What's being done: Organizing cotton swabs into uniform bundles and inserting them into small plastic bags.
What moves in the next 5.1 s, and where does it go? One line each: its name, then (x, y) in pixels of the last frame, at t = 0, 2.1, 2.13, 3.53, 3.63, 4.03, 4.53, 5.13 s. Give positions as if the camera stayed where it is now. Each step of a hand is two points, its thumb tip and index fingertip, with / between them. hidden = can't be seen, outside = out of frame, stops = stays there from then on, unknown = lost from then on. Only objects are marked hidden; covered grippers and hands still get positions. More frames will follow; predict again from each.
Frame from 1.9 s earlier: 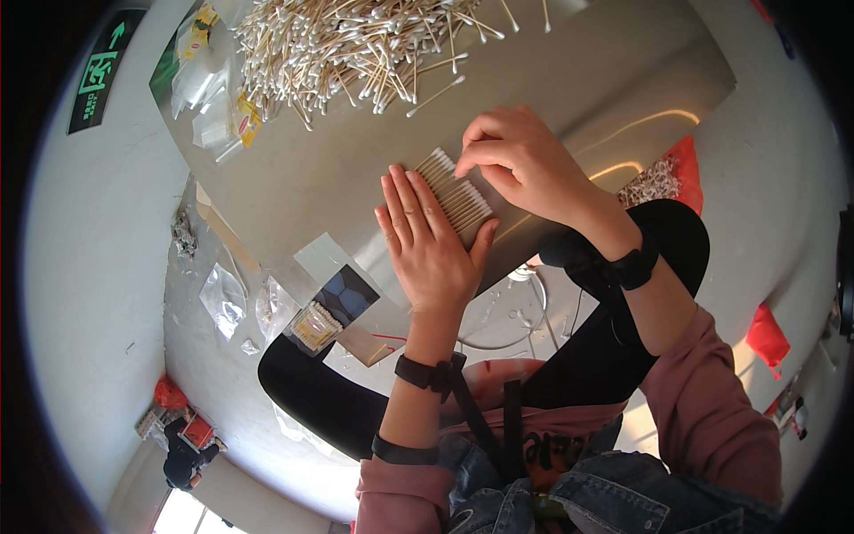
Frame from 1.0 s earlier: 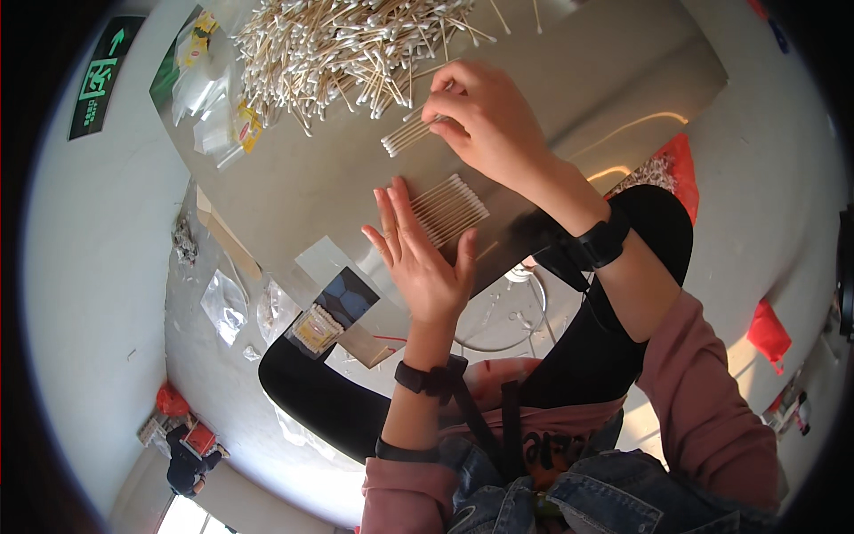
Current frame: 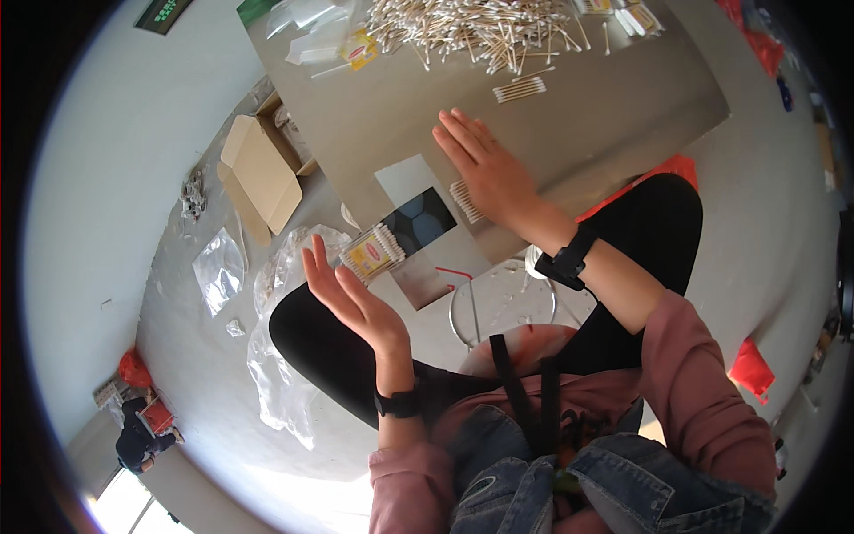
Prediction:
row of cotton swabs: (470, 199) (386, 252) (390, 245) hidden hidden hidden hidden hidden
small bunch of cotton swabs: (519, 88) (519, 88) (519, 88) (526, 89) (524, 92) (511, 131) hidden hidden
handful of cotton swabs: hidden hidden hidden (484, 72) (483, 75) (488, 114) (500, 146) (493, 156)
left hand: (340, 266)/(311, 246) (359, 220)/(372, 236) (354, 220)/(371, 237) (505, 80)/(483, 61) (502, 77)/(483, 63) (480, 126)/(482, 124) (502, 163)/(496, 136) (475, 175)/(479, 167)
right hand: (463, 162)/(442, 128) (357, 214)/(346, 180) (373, 200)/(365, 165) (533, 101)/(536, 85) (533, 102)/(533, 90) (527, 133)/(527, 131) (521, 137)/(499, 118) (539, 102)/(534, 97)

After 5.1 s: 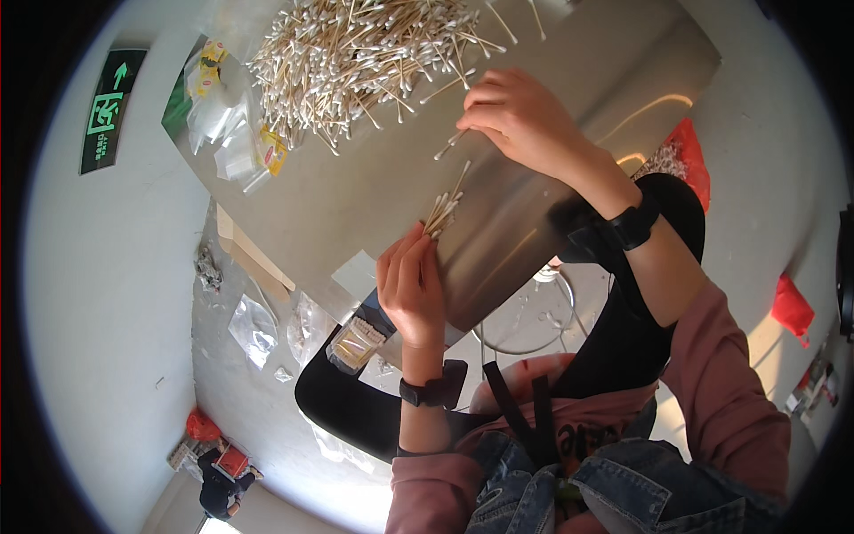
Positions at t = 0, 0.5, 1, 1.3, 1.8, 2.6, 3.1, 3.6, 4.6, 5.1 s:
handful of cotton swabs: (442, 214) (450, 206) (466, 207) (452, 208) (448, 207) (450, 205) (448, 200) (447, 208) (454, 217) (450, 225)
left hand: (428, 243)/(427, 236) (496, 226)/(419, 195) (509, 227)/(439, 186) (455, 239)/(419, 218) (444, 226)/(437, 225) (444, 228)/(438, 222) (459, 239)/(442, 215) (452, 233)/(435, 221) (445, 263)/(441, 256) (457, 258)/(451, 256)
right hand: (476, 134)/(467, 133) (474, 182)/(458, 182) (469, 155)/(460, 155) (463, 154)/(455, 151) (483, 198)/(485, 191) (514, 165)/(516, 155) (721, 167)/(720, 160) (477, 184)/(461, 173) (485, 176)/(470, 163) (468, 227)/(465, 220)

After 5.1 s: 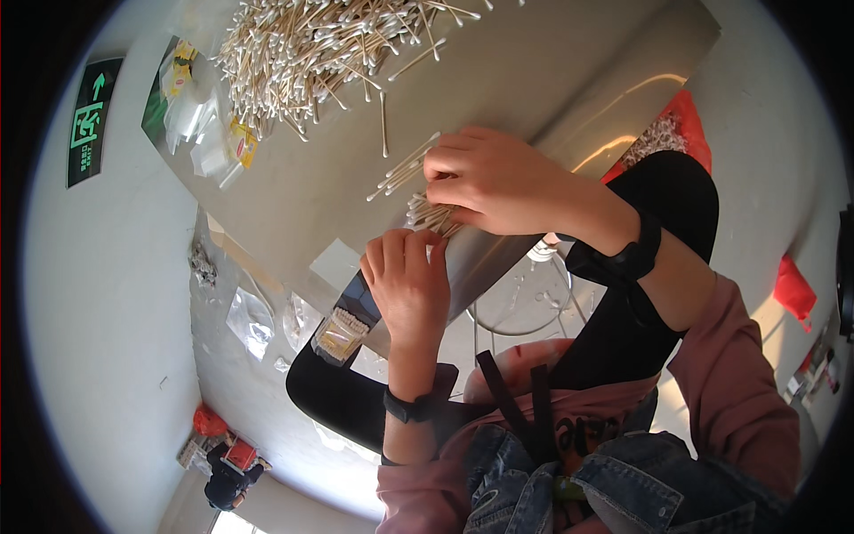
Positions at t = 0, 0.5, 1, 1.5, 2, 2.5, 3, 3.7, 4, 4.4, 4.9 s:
handful of cotton swabs: (430, 207) (424, 194) (425, 184) (415, 162) (427, 192) (427, 192) (426, 199) (429, 191) (428, 200) stops
left hand: (440, 242)/(433, 239) (440, 236)/(433, 236) (428, 232)/(416, 230) (495, 185)/(406, 146) (428, 225)/(345, 206) (317, 227)/(306, 190) (344, 236)/(334, 185) (504, 214)/(409, 180) (397, 253)/(339, 227) (392, 251)/(334, 230) (503, 245)/(438, 209)
right hand: (449, 208)/(445, 201) (442, 173)/(436, 170) (475, 219)/(481, 212) (467, 124)/(459, 108) (460, 96)/(442, 85) (429, 125)/(417, 112) (443, 146)/(417, 129) (486, 102)/(441, 100) (482, 127)/(443, 118) (457, 127)/(440, 107) (474, 123)/(463, 109)

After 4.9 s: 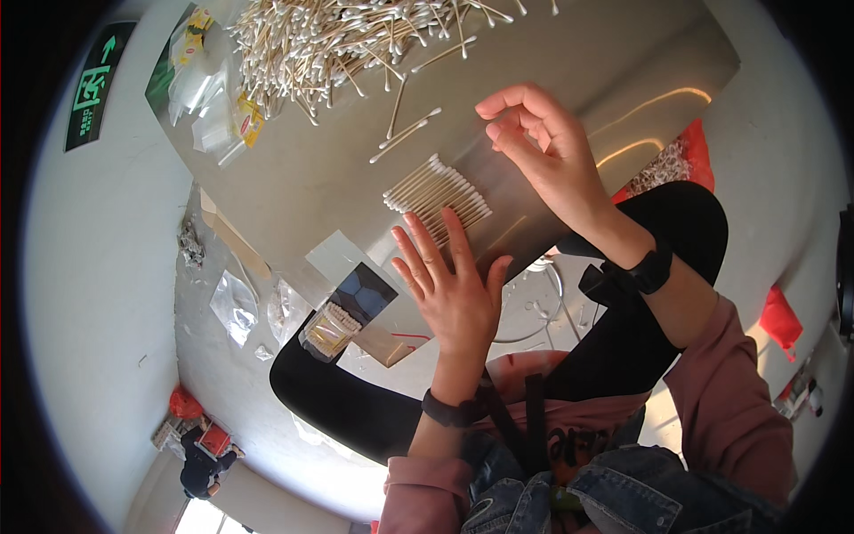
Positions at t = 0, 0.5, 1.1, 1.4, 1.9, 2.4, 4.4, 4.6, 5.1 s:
left hand: (508, 252)/(445, 209) (442, 216)/(433, 213) (421, 219)/(413, 217) (656, 215)/(656, 181) (479, 235)/(412, 197) (496, 214)/(401, 170) unknown
right hand: (495, 127)/(486, 110) (485, 128)/(478, 112) (484, 124)/(472, 109) (482, 132)/(471, 120) (488, 125)/(477, 111) (491, 155)/(482, 157) (488, 157)/(469, 167) (486, 156)/(468, 166) (471, 156)/(465, 163)

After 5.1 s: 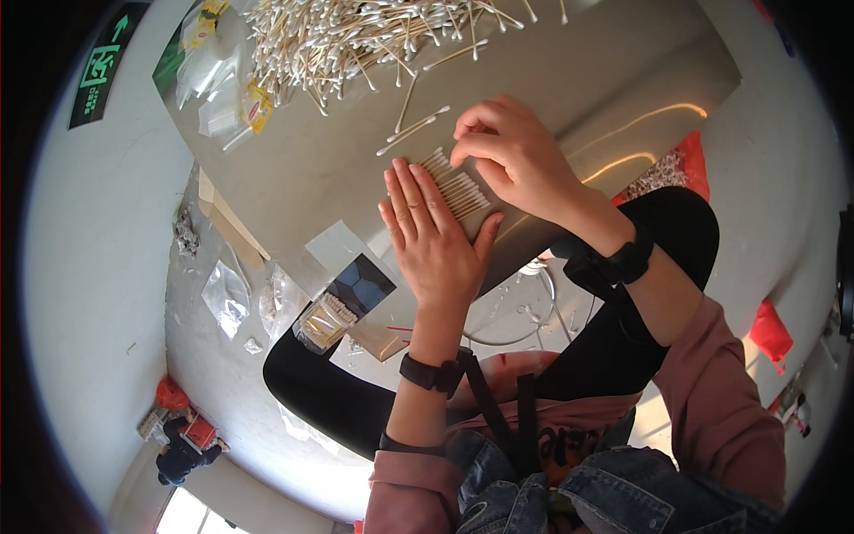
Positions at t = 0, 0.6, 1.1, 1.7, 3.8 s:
handful of cotton swabs: (451, 191) (455, 195) (454, 214) (398, 251) hidden
a few cotton swabs: (432, 160) (434, 159) (420, 137) (426, 128) (426, 128)
left hand: (502, 210)/(413, 163) (502, 210)/(412, 164) (477, 240)/(401, 199) (317, 284)/(303, 237) (379, 272)/(354, 262)
right hand: (476, 155)/(470, 161) (454, 155)/(447, 156) (433, 144)/(427, 119) (380, 214)/(351, 181) unknown

